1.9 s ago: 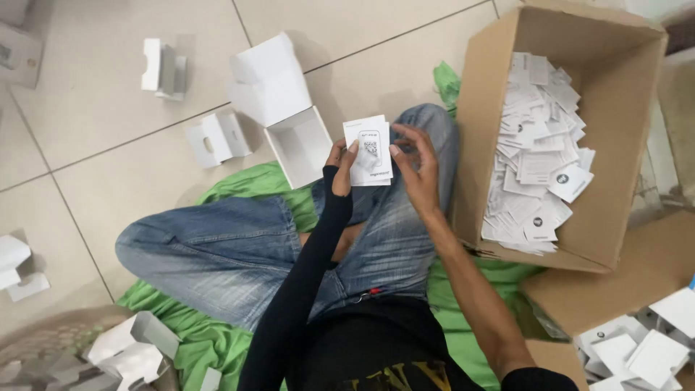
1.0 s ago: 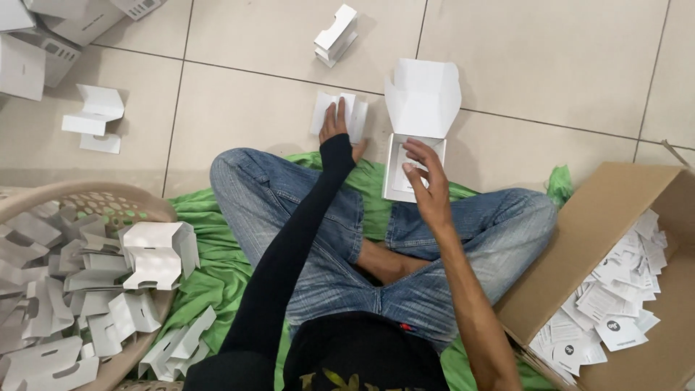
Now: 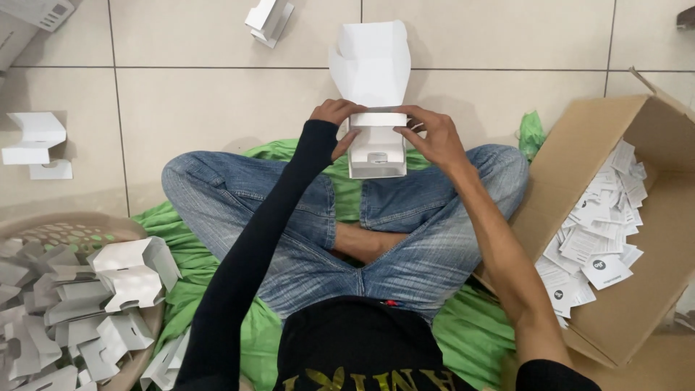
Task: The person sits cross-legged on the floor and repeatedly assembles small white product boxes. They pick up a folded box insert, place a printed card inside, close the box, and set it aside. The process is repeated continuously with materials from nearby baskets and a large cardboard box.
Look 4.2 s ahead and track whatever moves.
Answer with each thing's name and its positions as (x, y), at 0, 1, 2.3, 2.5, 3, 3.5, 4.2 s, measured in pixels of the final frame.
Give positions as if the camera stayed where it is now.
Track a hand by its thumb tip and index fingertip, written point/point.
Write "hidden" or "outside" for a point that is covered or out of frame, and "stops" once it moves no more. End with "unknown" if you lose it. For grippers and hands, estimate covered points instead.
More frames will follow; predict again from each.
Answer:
white product box: (376, 128) (376, 128) (376, 128) (376, 128) (376, 128) (376, 128) (393, 110)
folded white slotted insert: (377, 139) (378, 120) (378, 120) (378, 120) (378, 120) hidden hidden
white insert with round hole: hidden hidden (237, 383) (280, 298) (379, 194) (400, 119) (393, 124)
left hand: (358, 131)/(361, 109) (235, 340)/(219, 328) outside (242, 371)/(258, 360) (344, 213)/(333, 168) (375, 134)/(368, 87) (375, 100)/(344, 62)
right hand: (398, 131)/(397, 111) (185, 311)/(163, 311) (219, 339)/(212, 337) (298, 263)/(290, 244) (408, 203)/(410, 151) (423, 137)/(428, 84) (406, 99)/(436, 54)

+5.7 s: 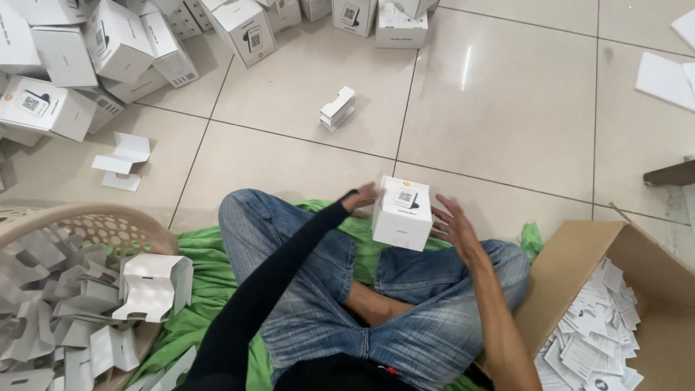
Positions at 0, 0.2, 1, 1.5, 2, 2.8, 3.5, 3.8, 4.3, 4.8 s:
white product box: (402, 213) (399, 213) (398, 214) (426, 201) (449, 184) hidden hidden hidden hidden hidden
left hand: (373, 195)/(373, 184) (396, 206)/(381, 175) (374, 236)/(369, 205) (419, 205)/(409, 169) (431, 234)/(427, 226) (314, 201)/(310, 169) (254, 256)/(249, 245) (216, 226)/(203, 205) (17, 73)/outside outside
right hand: (453, 200)/(439, 194) (420, 206)/(432, 185) (411, 247)/(420, 225) (442, 210)/(452, 189) (450, 241)/(454, 235) (376, 227)/(376, 203) (338, 263)/(331, 251) (341, 242)/(334, 232) (249, 170)/(242, 164) (249, 192)/(251, 186)

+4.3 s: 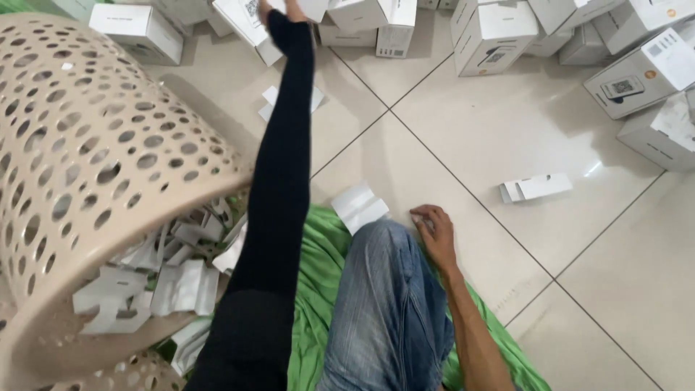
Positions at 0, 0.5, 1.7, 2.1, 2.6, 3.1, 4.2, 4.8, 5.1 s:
white product box: hidden hidden (558, 317) (548, 317) outside (562, 373) (515, 361) outside outside
white product box: hidden hidden (490, 261) (500, 298) stops
left hand: outside outside (490, 281)/(511, 259) (502, 318)/(494, 280) (534, 356)/(529, 319) (578, 325)/(562, 308) (459, 359)/(482, 324) outside outside
right hand: (415, 221)/(411, 209) (397, 240)/(403, 236) (463, 335)/(454, 335) (558, 347)/(561, 340) outside outside/(534, 381) outside outside outside

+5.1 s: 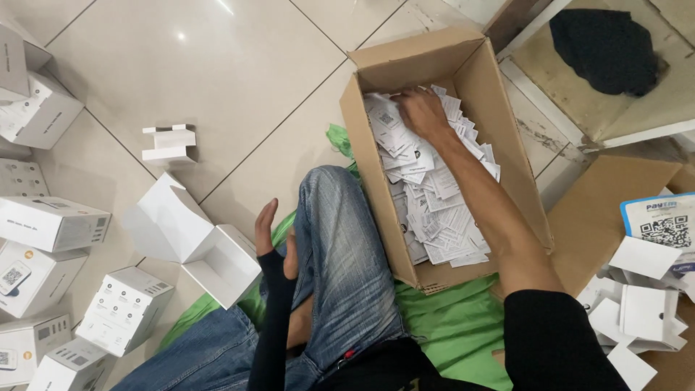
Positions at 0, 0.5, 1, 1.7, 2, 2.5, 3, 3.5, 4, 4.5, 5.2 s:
folded white slotted insert: (169, 144) (169, 144) (169, 144) (169, 144) (169, 144) (169, 144) (169, 144) (169, 144) (169, 144) (178, 161) (218, 258)
stack of printed cards: hidden (376, 175) (359, 190) (362, 213) (363, 224) (380, 224) (357, 219) (278, 257) (255, 249) (212, 260) hidden
left hand: (289, 228)/(274, 203) (388, 208)/(378, 173) (341, 186)/(351, 178) (355, 215)/(355, 205) (361, 221)/(364, 210) (345, 214)/(370, 220) (349, 215)/(353, 207) (281, 253)/(272, 241) (257, 251)/(227, 246) (216, 257)/(190, 241) (228, 259)/(212, 243)
right hand: (401, 113)/(397, 99) (395, 204)/(405, 201) (449, 192)/(446, 180) (437, 172)/(429, 165) (437, 170)/(429, 162) (447, 191)/(440, 187) (448, 131)/(439, 123) (283, 265)/(274, 229) (214, 177)/(198, 170) (212, 174)/(184, 157) (255, 290)/(237, 284)

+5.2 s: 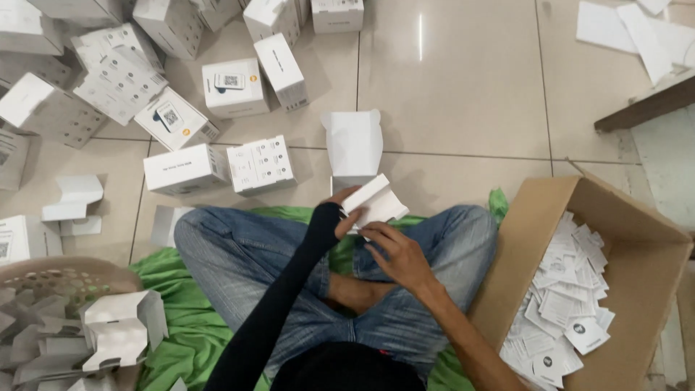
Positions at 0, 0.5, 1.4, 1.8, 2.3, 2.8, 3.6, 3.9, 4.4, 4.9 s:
folded white slotted insert: (375, 205) (342, 215) (300, 237) (300, 237) (300, 237) (300, 237) (300, 237) (300, 237) hidden hidden
white insert with round hole: hidden hidden hidden hidden hidden outside (314, 329) (329, 331) (365, 205) (365, 201)
left hand: (363, 210)/(357, 188) (330, 207)/(327, 195) (102, 349)/(75, 337) outside outside outside (340, 278)/(352, 266) (335, 276)/(345, 266) (344, 222)/(338, 182) (349, 217)/(343, 172)
right hand: (368, 250)/(362, 234) (355, 210)/(357, 194) (193, 286)/(180, 287) outside outside outside (346, 352)/(312, 309) (345, 346)/(316, 301) (385, 223)/(387, 182) (383, 221)/(387, 183)

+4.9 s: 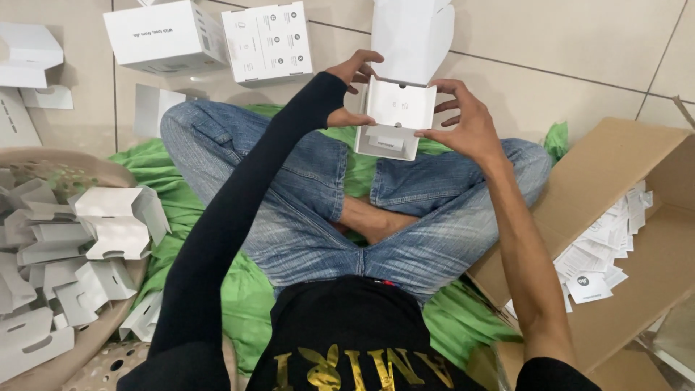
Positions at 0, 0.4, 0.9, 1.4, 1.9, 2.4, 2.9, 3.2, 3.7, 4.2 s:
white product box: (393, 114) (393, 114) (413, 107) (411, 100) (397, 104) outside hidden hidden hidden hidden
white product box: (267, 43) (267, 43) (267, 43) (267, 43) (267, 43) (267, 43) (350, 82) (371, 88) (380, 84) (448, 152)
left hand: (374, 124)/(378, 59) (377, 110)/(354, 47) (391, 97)/(387, 49) (371, 96)/(382, 47) (390, 90)/(377, 34) (398, 79)/(400, 2) (327, 72)/(337, 57) (360, 82)/(353, 60) (335, 89)/(337, 70) (369, 137)/(345, 99)
right hand: (416, 138)/(434, 86) (413, 109)/(449, 72) (432, 99)/(461, 61) (432, 108)/(443, 66) (429, 100)/(456, 51) (412, 94)/(433, 46) (392, 123)/(383, 101) (389, 126)/(408, 113) (391, 103)/(419, 62) (542, 174)/(556, 155)

